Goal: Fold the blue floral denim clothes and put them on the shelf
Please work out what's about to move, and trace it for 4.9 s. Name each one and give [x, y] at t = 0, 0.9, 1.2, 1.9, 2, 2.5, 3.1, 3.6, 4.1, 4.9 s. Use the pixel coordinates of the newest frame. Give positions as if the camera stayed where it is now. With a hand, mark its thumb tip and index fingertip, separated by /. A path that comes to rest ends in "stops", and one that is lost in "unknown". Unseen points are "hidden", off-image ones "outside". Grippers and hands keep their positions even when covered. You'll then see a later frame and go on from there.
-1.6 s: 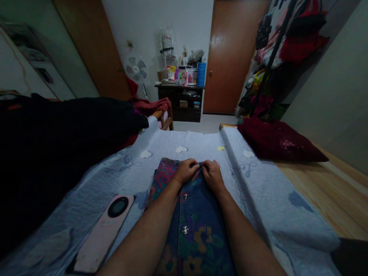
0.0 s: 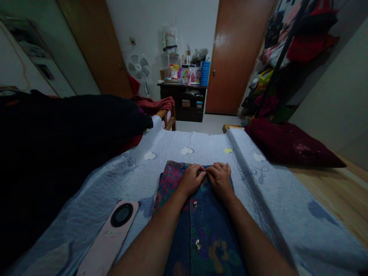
left hand: [205, 172]/[206, 174] [204, 174]/[205, 174] [205, 174]/[206, 175] [206, 173]/[206, 175] [206, 174]/[206, 175] [206, 175]/[206, 176] [205, 175]/[206, 176] [206, 173]/[207, 173] [206, 173]/[207, 174] [196, 167]/[200, 160]
right hand: [208, 173]/[204, 171] [208, 173]/[204, 172] [209, 173]/[204, 172] [209, 173]/[205, 173] [209, 173]/[205, 173] [210, 174]/[205, 174] [212, 175]/[203, 173] [210, 172]/[207, 172] [213, 173]/[207, 172] [217, 172]/[211, 168]

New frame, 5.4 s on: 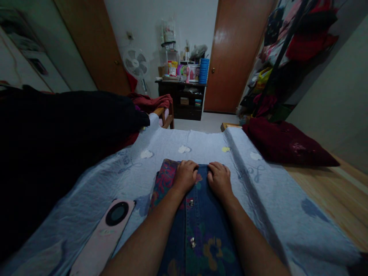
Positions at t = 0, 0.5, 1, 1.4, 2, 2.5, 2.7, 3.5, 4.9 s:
left hand: [197, 171]/[200, 169] [191, 165]/[198, 163] [199, 173]/[203, 168] [199, 173]/[201, 166] [199, 172]/[200, 165] [198, 172]/[200, 165] [198, 172]/[200, 165] [196, 208]/[198, 189] [173, 192]/[173, 187]
right hand: [210, 172]/[206, 166] [215, 171]/[210, 163] [206, 173]/[204, 165] [206, 173]/[215, 163] [216, 170]/[213, 165] [212, 170]/[211, 164] [214, 170]/[211, 164] [203, 209]/[201, 191] [214, 196]/[212, 190]

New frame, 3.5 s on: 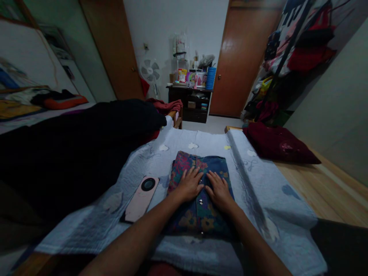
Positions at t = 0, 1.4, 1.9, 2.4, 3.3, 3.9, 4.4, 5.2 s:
blue floral denim shirt: [201, 190] [202, 191] [201, 191] [203, 186] [207, 139] [207, 164] [202, 202] [203, 203]
left hand: [203, 184]/[204, 172] [188, 171]/[187, 169] [190, 171]/[190, 172] unknown
right hand: [208, 186]/[206, 174] [216, 177]/[215, 174] [217, 176]/[214, 175] [221, 170]/[217, 167] [226, 135]/[225, 131] [238, 172]/[235, 165] [237, 221]/[239, 203] [243, 233]/[240, 221]

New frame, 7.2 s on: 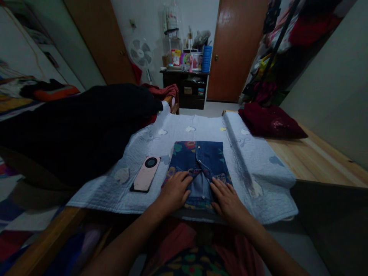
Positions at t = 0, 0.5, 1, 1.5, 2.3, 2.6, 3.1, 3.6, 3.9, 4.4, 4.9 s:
blue floral denim shirt: [198, 172] [198, 172] [198, 173] [197, 173] [198, 175] [199, 174] [198, 174] [199, 173] [200, 171] [201, 164] [201, 165]
left hand: [188, 191]/[194, 180] [178, 189]/[187, 178] [197, 182]/[199, 168] [189, 164]/[188, 152] [178, 159]/[176, 157] [181, 158]/[183, 157] [182, 165]/[183, 158] [183, 169]/[181, 156] [184, 164]/[182, 148] [184, 153]/[182, 149] [175, 168]/[180, 167]
right hand: [215, 200]/[209, 184] [214, 193]/[210, 184] [197, 182]/[197, 166] [204, 160]/[203, 150] [218, 161]/[224, 154] [219, 164]/[223, 164] [219, 166]/[220, 159] [219, 169]/[219, 155] [221, 166]/[220, 151] [222, 162]/[225, 154] [221, 171]/[227, 162]

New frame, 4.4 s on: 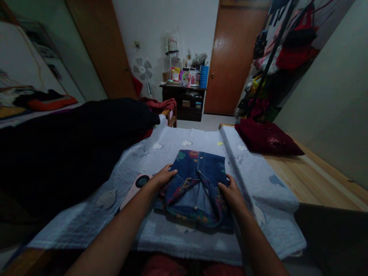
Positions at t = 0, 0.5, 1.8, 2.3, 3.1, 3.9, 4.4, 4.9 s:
left hand: [179, 171]/[177, 166] [168, 191]/[174, 189] [187, 202]/[189, 199] [191, 201]/[192, 198] [190, 202]/[191, 197] [173, 167]/[171, 159] [185, 149]/[187, 147] [182, 153]/[179, 154]
right hand: [219, 182]/[222, 172] [220, 193]/[225, 182] [222, 200]/[219, 195] [225, 193]/[226, 183] [200, 156]/[203, 155] [220, 164]/[220, 163] [218, 189]/[220, 183] [221, 183]/[225, 171]

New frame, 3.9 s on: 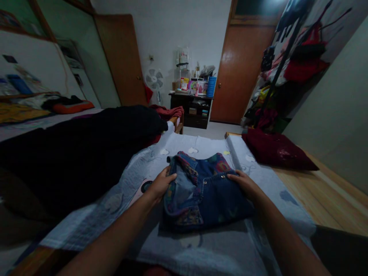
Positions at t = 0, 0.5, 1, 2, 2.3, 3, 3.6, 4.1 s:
blue floral denim shirt: [205, 192] [203, 190] [201, 193] [201, 193] [201, 193] [200, 192] [200, 192] [198, 197]
left hand: [179, 175]/[178, 166] [191, 157]/[194, 155] [188, 160]/[185, 161] [185, 165]/[183, 160] [184, 161]/[183, 157] [180, 195]/[175, 188] [192, 192]/[179, 180] [179, 187]/[185, 188]
right hand: [227, 175]/[227, 173] [225, 202]/[226, 196] [228, 195]/[232, 182] [202, 198]/[203, 183] [202, 199]/[203, 183] [215, 169]/[217, 168] [212, 169]/[211, 168] [213, 176]/[210, 177]

